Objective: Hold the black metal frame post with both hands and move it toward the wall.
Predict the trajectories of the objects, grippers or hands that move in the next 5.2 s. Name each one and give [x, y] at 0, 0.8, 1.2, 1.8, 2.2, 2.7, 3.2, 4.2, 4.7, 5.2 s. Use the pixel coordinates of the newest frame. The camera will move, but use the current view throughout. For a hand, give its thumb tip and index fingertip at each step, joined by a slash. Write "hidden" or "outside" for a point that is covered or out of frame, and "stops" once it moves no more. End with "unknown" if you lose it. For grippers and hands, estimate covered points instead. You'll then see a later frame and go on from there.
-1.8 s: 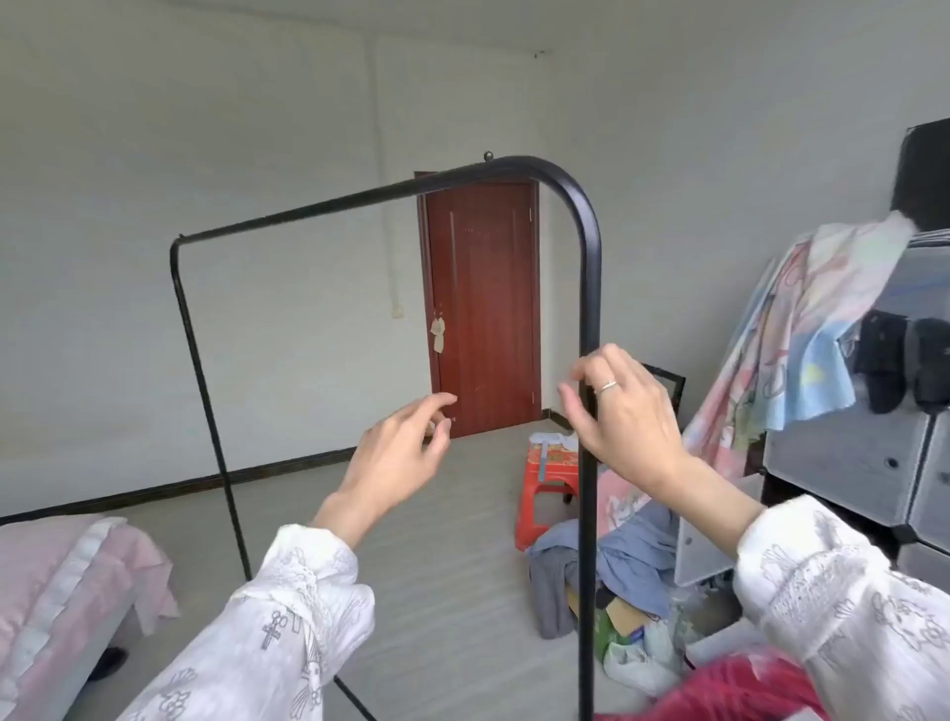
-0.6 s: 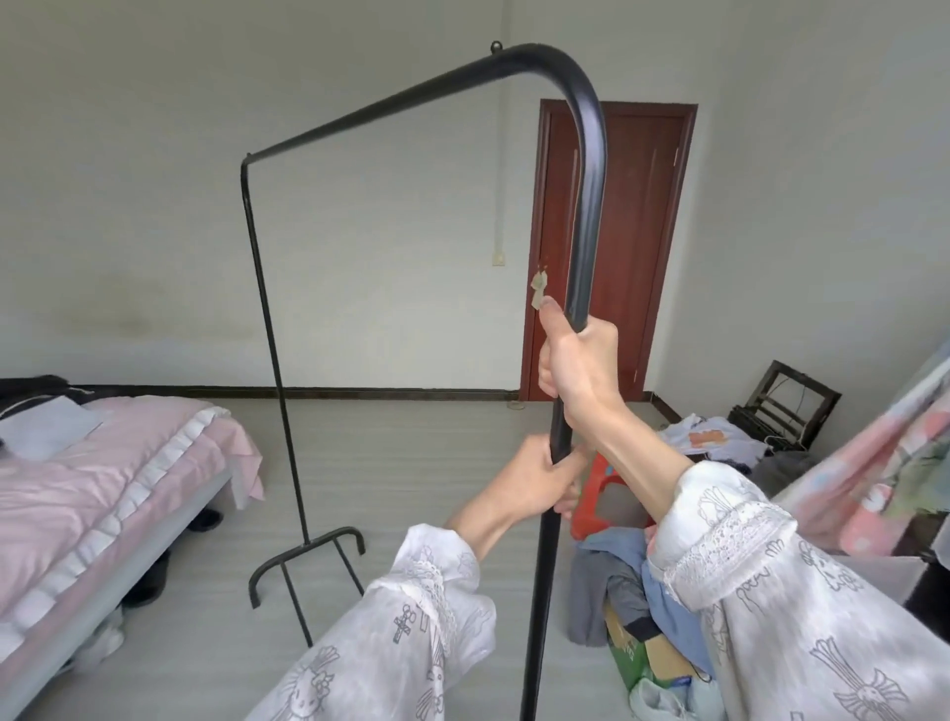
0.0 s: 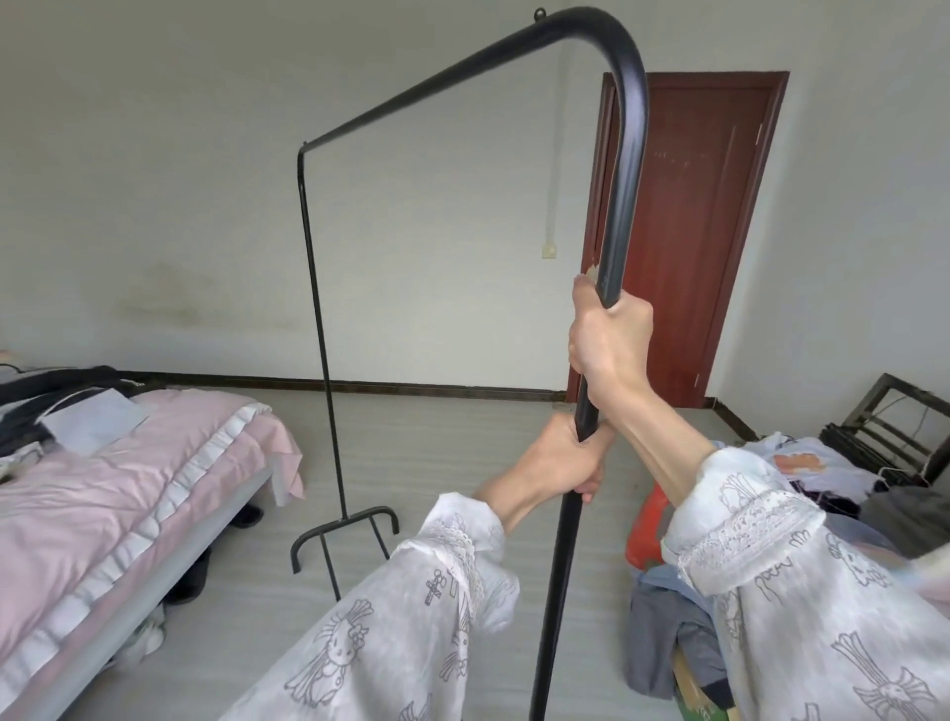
black metal clothes rack: [615, 253] [556, 219] [532, 214] [511, 214] [514, 216] [501, 215] [513, 213] [527, 216] [525, 215] [518, 214]
left hand: [609, 426]/[590, 454] [551, 330]/[550, 340] [533, 307]/[526, 315] [513, 292]/[509, 301] [513, 283]/[513, 290] [501, 272]/[501, 278] [512, 260]/[511, 265] [524, 247]/[523, 248] [525, 243]/[525, 244] [521, 240]/[522, 241]
right hand: [577, 278]/[585, 313] [539, 235]/[547, 257] [518, 227]/[525, 244] [502, 228]/[507, 241] [502, 228]/[509, 238] [491, 226]/[496, 235] [502, 223]/[509, 230] [516, 225]/[522, 227] stops

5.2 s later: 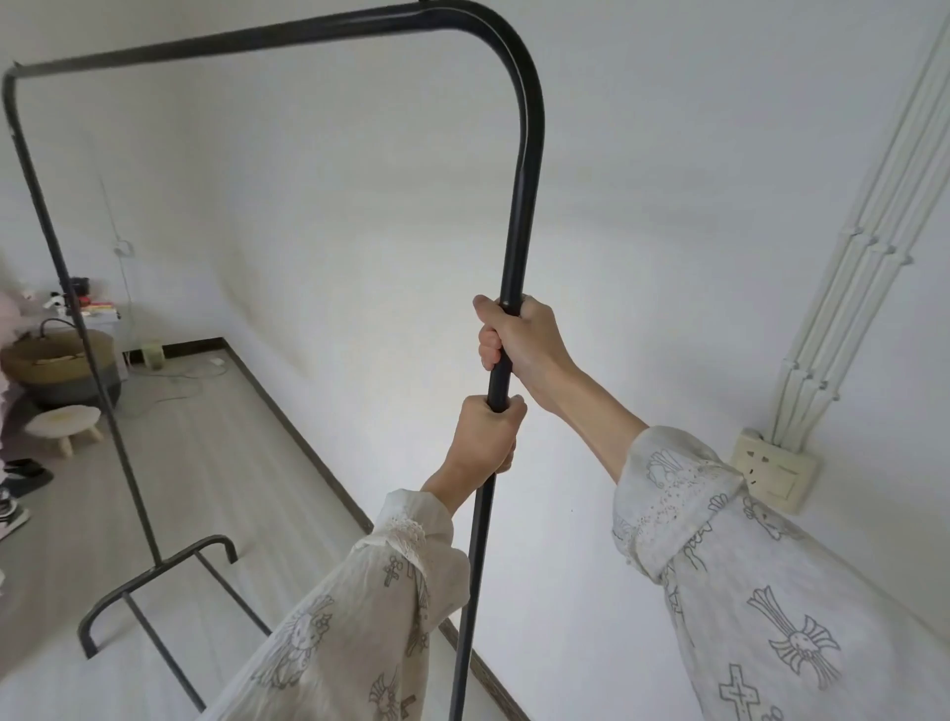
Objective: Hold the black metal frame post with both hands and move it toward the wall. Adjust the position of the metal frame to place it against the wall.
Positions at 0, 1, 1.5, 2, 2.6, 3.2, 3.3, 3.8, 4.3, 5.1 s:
black metal clothes rack: [515, 268] [592, 253] [586, 260] [569, 275] [569, 274] [576, 322] [575, 331] [92, 331] stops
left hand: [516, 405]/[498, 419] [585, 344]/[578, 358] [585, 357]/[581, 372] [567, 397]/[564, 417] [566, 385]/[561, 398] [529, 453]/[537, 445] [490, 471]/[501, 470] [229, 485]/[249, 484] [31, 382]/[52, 377] outside
right hand: [476, 302]/[493, 319] [566, 271]/[579, 283] [565, 276]/[570, 296] [537, 301]/[584, 321] [547, 300]/[576, 307] [553, 359]/[557, 378] [552, 408]/[558, 422] [309, 441]/[309, 454] [123, 346]/[127, 354] [38, 287]/[81, 287]

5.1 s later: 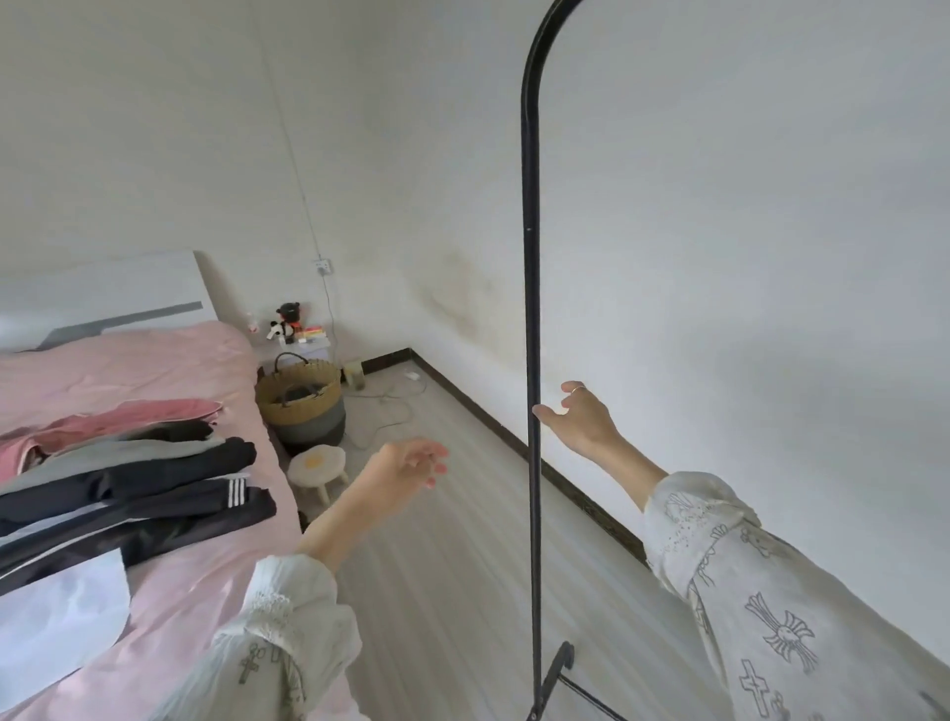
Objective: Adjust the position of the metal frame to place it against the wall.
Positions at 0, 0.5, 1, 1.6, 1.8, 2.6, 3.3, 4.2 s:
black metal clothes rack: [533, 349] [546, 314] [585, 251] [606, 246] [612, 244] [611, 229] [526, 210] [479, 199]
left hand: [425, 464]/[445, 462] [483, 347]/[497, 348] [577, 267]/[594, 266] [602, 256]/[605, 266] [608, 255]/[603, 261] [601, 238]/[606, 244] [517, 213]/[516, 217] [475, 204]/[472, 207]
right hand: [533, 406]/[564, 389] [519, 372]/[533, 383] [571, 336]/[570, 340] [602, 324]/[588, 325] [610, 320]/[596, 320] [614, 292]/[603, 290] [539, 275]/[525, 269] [489, 254]/[479, 248]

